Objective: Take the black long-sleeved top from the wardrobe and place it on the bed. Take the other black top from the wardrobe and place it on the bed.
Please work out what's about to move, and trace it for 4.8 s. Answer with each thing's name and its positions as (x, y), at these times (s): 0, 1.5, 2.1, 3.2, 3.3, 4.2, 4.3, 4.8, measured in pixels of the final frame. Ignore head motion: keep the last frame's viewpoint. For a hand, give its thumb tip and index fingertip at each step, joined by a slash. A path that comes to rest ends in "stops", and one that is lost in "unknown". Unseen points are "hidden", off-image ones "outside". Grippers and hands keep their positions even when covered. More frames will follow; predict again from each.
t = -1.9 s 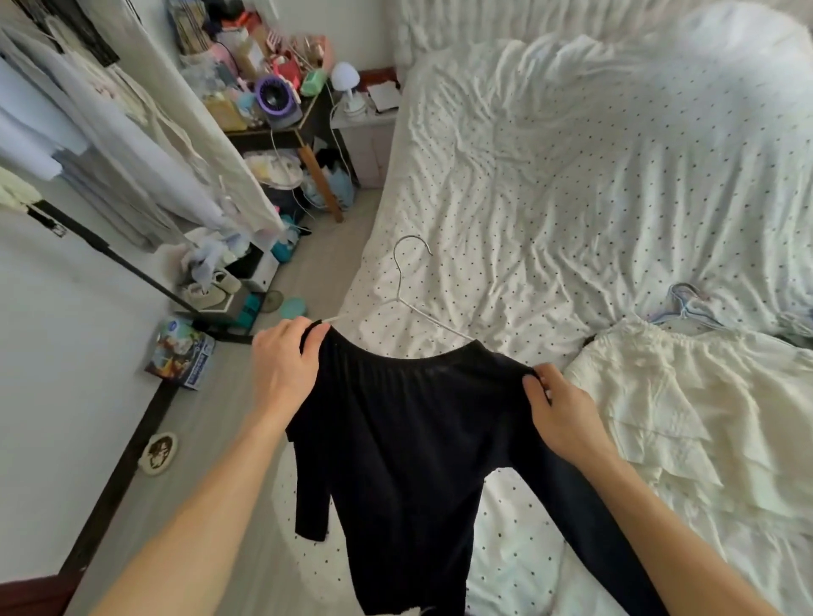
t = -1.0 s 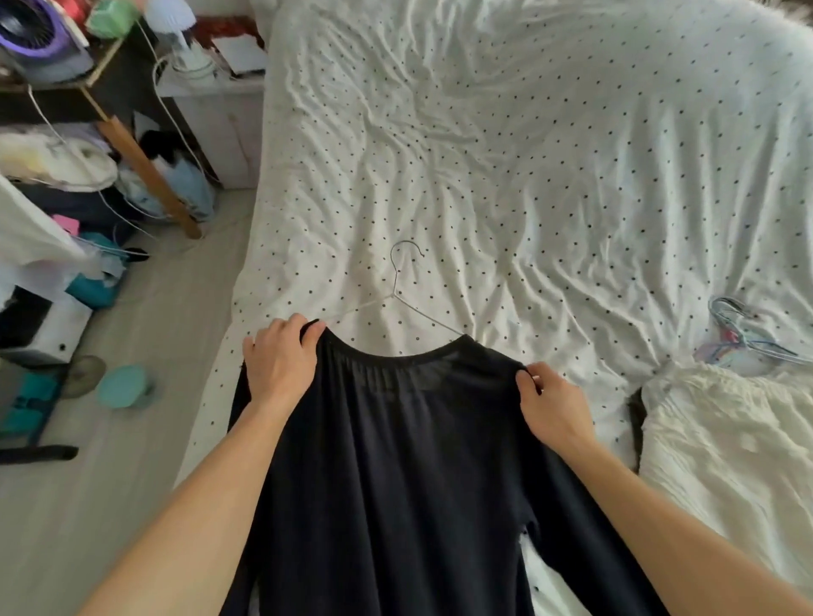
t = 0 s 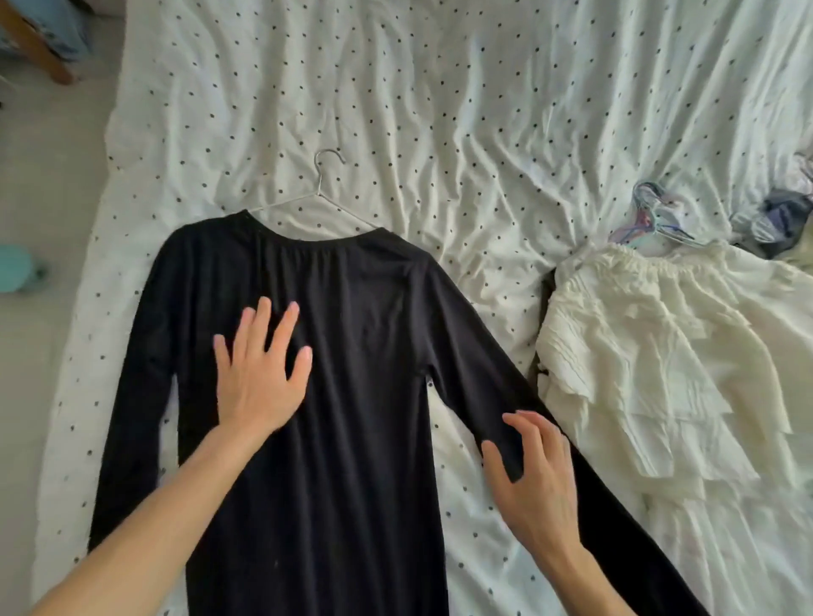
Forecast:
black long-sleeved top on white hanger: (324, 438) (315, 477) (299, 465) stops
left hand: (303, 349)/(287, 305) (500, 615)/(487, 588) outside unknown
right hand: (487, 448)/(508, 418) outside outside unknown

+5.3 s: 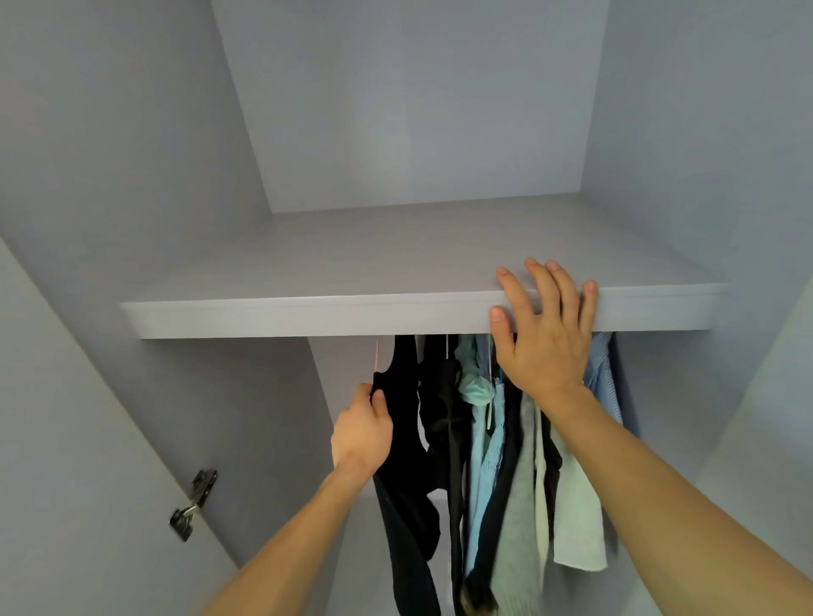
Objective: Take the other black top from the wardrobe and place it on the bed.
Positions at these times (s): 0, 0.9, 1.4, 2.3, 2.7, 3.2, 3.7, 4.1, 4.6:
black top on pink hanger: (404, 476) outside outside hidden hidden hidden hidden hidden hidden
left hand: (375, 390)/(379, 398) outside outside unknown
right hand: (502, 303)/(511, 267) outside unknown

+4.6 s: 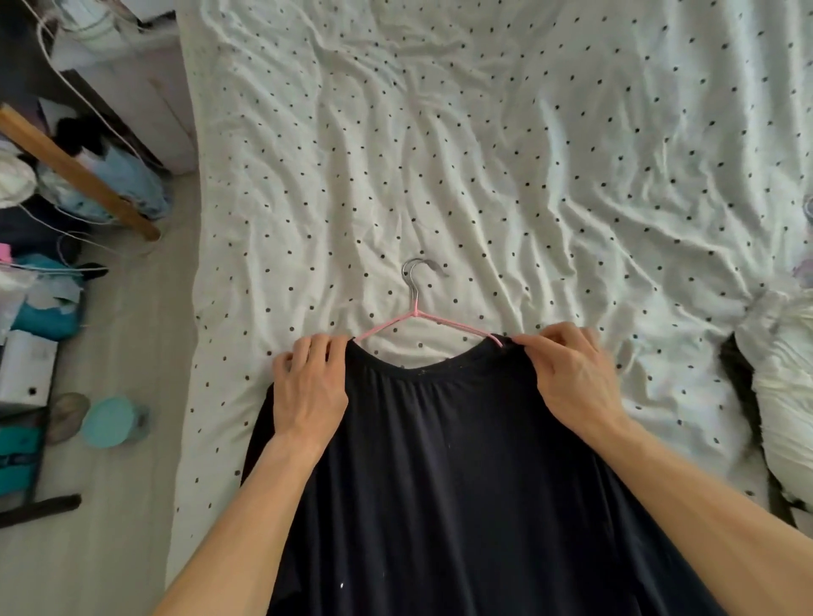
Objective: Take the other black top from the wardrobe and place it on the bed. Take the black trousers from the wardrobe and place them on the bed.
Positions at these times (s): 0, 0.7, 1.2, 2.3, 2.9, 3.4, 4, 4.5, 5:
black top on pink hanger: (445, 508) (451, 556) (429, 429) stops
left hand: (323, 369)/(334, 348) (342, 390)/(333, 354) outside unknown
right hand: (533, 349)/(517, 338) (566, 416)/(540, 370) unknown

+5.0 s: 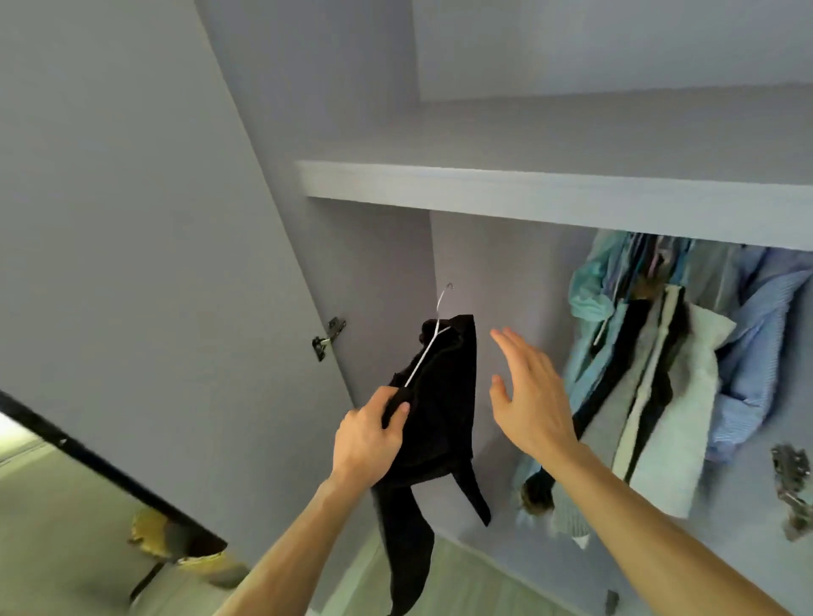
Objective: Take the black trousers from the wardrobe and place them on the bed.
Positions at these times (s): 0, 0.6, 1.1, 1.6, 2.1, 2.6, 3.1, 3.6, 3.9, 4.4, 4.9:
black trousers on hanger: (432, 432) outside outside outside outside outside outside outside outside outside outside
left hand: (402, 403)/(402, 397) outside unknown
right hand: (496, 378)/(497, 331) outside outside outside unknown

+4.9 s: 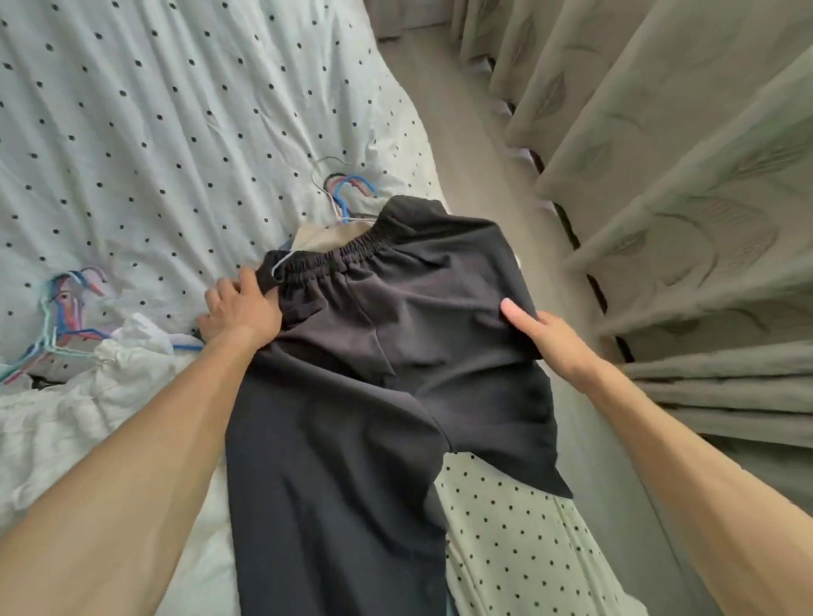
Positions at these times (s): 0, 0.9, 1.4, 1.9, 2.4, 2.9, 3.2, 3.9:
black trousers on hanger: (387, 413) outside outside hidden hidden hidden hidden hidden
left hand: (271, 288)/(248, 278) (669, 568)/(667, 548) outside outside outside outside outside unknown
right hand: (495, 309)/(496, 315) (693, 544)/(672, 536) outside outside outside outside outside unknown

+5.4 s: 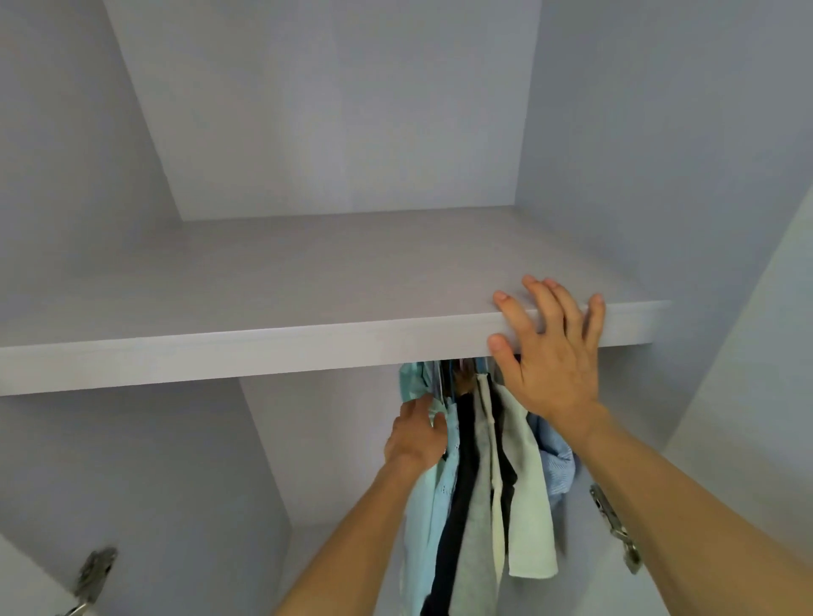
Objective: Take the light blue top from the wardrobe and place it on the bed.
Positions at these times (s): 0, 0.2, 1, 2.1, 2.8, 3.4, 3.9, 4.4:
light blue top on hanger: (419, 495) (424, 495) (396, 558) outside hidden hidden hidden hidden
left hand: (439, 411)/(428, 392) (448, 415)/(443, 410) (394, 459)/(388, 456) unknown
right hand: (498, 330)/(506, 291) (497, 328)/(504, 290) (501, 336)/(504, 296) outside unknown

